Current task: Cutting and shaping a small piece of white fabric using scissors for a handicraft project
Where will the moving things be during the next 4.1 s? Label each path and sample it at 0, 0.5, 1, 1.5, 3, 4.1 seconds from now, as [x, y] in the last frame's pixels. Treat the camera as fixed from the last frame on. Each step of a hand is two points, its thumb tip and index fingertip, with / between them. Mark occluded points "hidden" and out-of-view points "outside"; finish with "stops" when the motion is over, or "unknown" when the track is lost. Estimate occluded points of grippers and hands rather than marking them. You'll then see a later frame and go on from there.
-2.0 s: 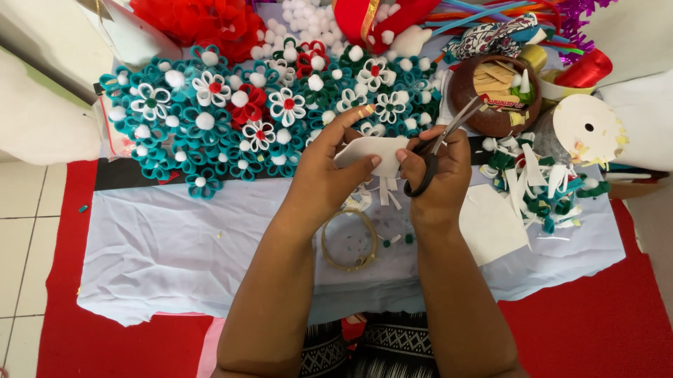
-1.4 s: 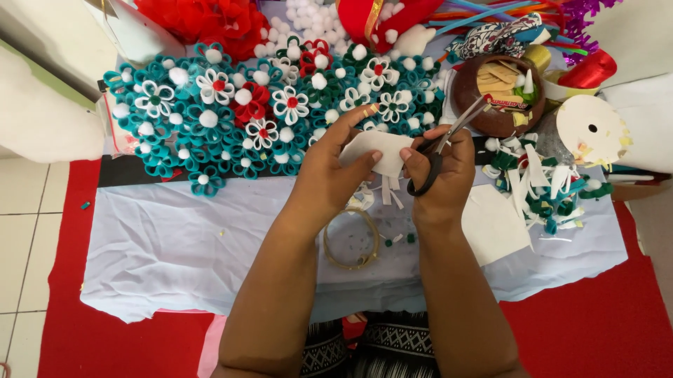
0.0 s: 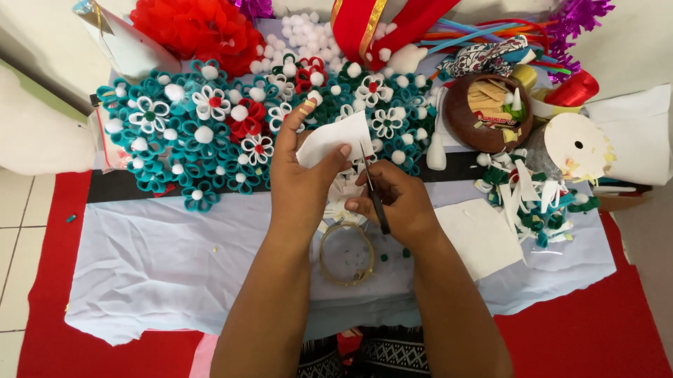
small white fabric piece: [339, 139] [335, 138] [332, 137] [332, 136] [348, 149] [338, 144]
left hand: [346, 150]/[309, 102] [344, 150]/[308, 100] [342, 148]/[306, 99] [346, 148]/[305, 96] [354, 148]/[332, 106] [337, 151]/[314, 108]
right hand: [348, 197]/[359, 185] [348, 196]/[357, 183] [349, 196]/[359, 184] [343, 197]/[355, 183] [346, 185]/[361, 153] [347, 202]/[372, 144]

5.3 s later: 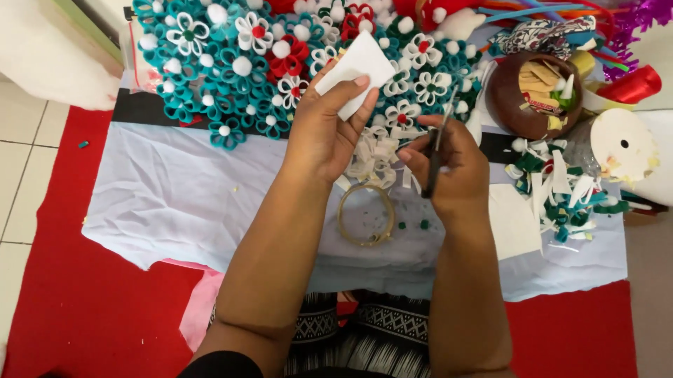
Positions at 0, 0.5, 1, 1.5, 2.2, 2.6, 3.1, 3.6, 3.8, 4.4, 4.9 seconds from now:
black-handled scissors: [436, 150] [415, 154] [414, 156] [416, 153] [420, 153] [419, 150] [428, 149] [434, 150] [434, 148] [430, 178] [414, 163]
small white fabric piece: [355, 73] [390, 96] [395, 99] [394, 96] [399, 109] [398, 108] [407, 113] [418, 113] [410, 109] [390, 88] [397, 94]
left hand: [362, 80]/[342, 59] [405, 108]/[391, 70] [409, 109]/[389, 68] [408, 108]/[386, 65] [421, 125]/[400, 72] [423, 123]/[398, 69] [416, 122]/[403, 72] [425, 130]/[430, 96] [419, 117]/[420, 89] [397, 102]/[387, 69] [398, 111]/[393, 74]
right hand: [402, 150]/[419, 122] [382, 160]/[400, 146] [384, 163]/[400, 149] [384, 160]/[402, 154] [386, 156]/[411, 122] [390, 155]/[418, 120] [394, 148]/[413, 131] [403, 143]/[419, 134] [402, 147]/[419, 136] [407, 192]/[442, 134] [383, 166]/[397, 139]

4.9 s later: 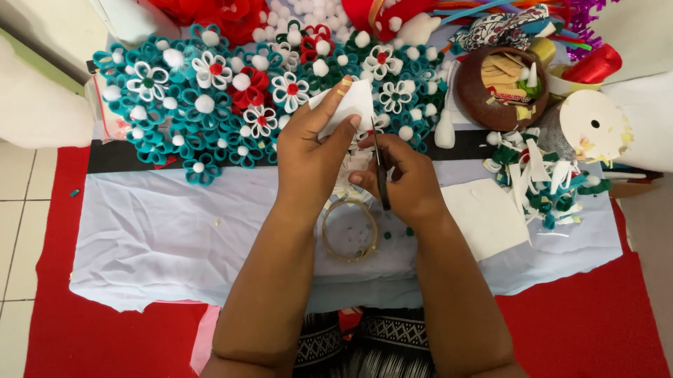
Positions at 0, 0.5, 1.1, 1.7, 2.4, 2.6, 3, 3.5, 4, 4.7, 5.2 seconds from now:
black-handled scissors: [380, 168] [378, 169] [378, 164] [376, 162] [373, 158] stops
left hand: [353, 121]/[340, 87] [360, 128]/[346, 88] [366, 135]/[356, 94] [364, 134]/[353, 93] [357, 127]/[345, 87] [353, 124]/[340, 84] [353, 121]/[337, 80] [357, 126]/[344, 86] stops
right hand: [350, 175]/[360, 147] [349, 173]/[362, 153] [353, 168]/[363, 151] [351, 167]/[361, 149] [351, 163]/[358, 144] [348, 164]/[357, 147] [350, 163]/[359, 146] [351, 159]/[358, 143] [346, 166]/[355, 145] [349, 164]/[358, 146] [350, 162]/[358, 146]

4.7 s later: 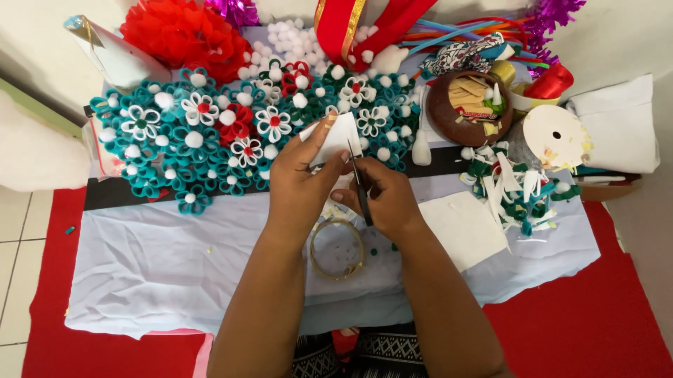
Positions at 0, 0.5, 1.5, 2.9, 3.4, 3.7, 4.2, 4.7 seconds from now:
black-handled scissors: [360, 183] [358, 181] [362, 179] [383, 179] [388, 200] [370, 190] stops
left hand: [343, 157]/[328, 120] [339, 156]/[324, 120] [350, 157]/[337, 118] [330, 154]/[329, 120] [333, 146]/[324, 112] [340, 149]/[327, 114] [345, 151]/[333, 114] [348, 153]/[336, 115]
right hand: [333, 190]/[341, 172] [335, 188]/[341, 172] [338, 186]/[363, 135] [363, 188]/[373, 179] [361, 211]/[370, 175] [343, 196]/[352, 183] [340, 193]/[350, 183] [342, 187]/[351, 181]

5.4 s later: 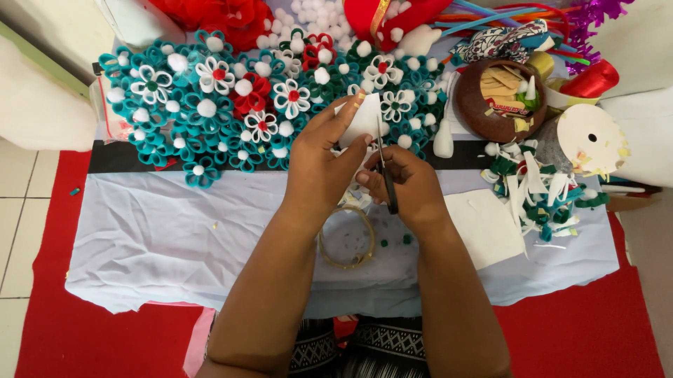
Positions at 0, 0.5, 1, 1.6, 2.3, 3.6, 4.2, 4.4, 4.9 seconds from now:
black-handled scissors: [385, 168] [381, 172] [381, 172] [379, 171] [388, 165] [401, 179] [395, 172] stops
small white fabric piece: [362, 119] [364, 119] [363, 118] [362, 118] [374, 128] [356, 114] [377, 135] stops
left hand: [366, 136]/[358, 93] [369, 137]/[361, 94] [367, 135]/[358, 93] [366, 136]/[359, 92] [378, 146]/[374, 101] [350, 131]/[345, 95] [376, 147]/[374, 111] stops
right hand: [356, 171]/[363, 166] [354, 172]/[362, 167] [352, 176]/[362, 169] [352, 173]/[366, 151] [365, 166]/[374, 156] [369, 182]/[381, 167] [368, 174]/[375, 166] stops

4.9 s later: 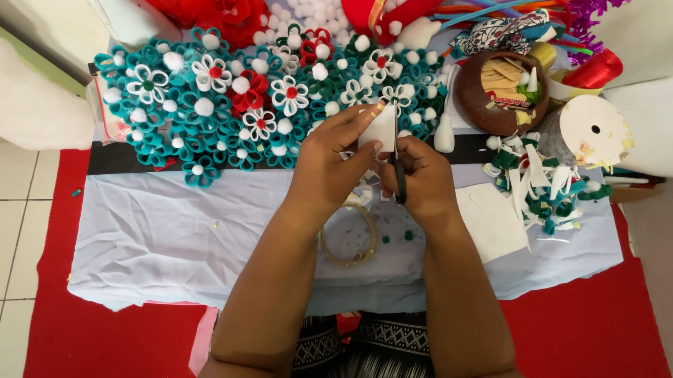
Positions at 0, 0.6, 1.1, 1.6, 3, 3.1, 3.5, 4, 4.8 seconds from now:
black-handled scissors: [397, 160] [455, 155] [405, 160] [379, 168] [383, 153] stops
small white fabric piece: [380, 129] [356, 108] [357, 109] [358, 107] [371, 126] [372, 127] [372, 128] stops
left hand: [378, 142]/[378, 104] [352, 123]/[348, 85] [355, 124]/[348, 86] [356, 125]/[347, 85] [364, 126]/[365, 99] [365, 128]/[366, 100] [366, 125]/[369, 100] stops
right hand: [370, 162]/[375, 158] [422, 140]/[452, 116] [373, 156]/[389, 130] [357, 162]/[366, 154] [358, 153]/[368, 137] [359, 153]/[367, 139] stops

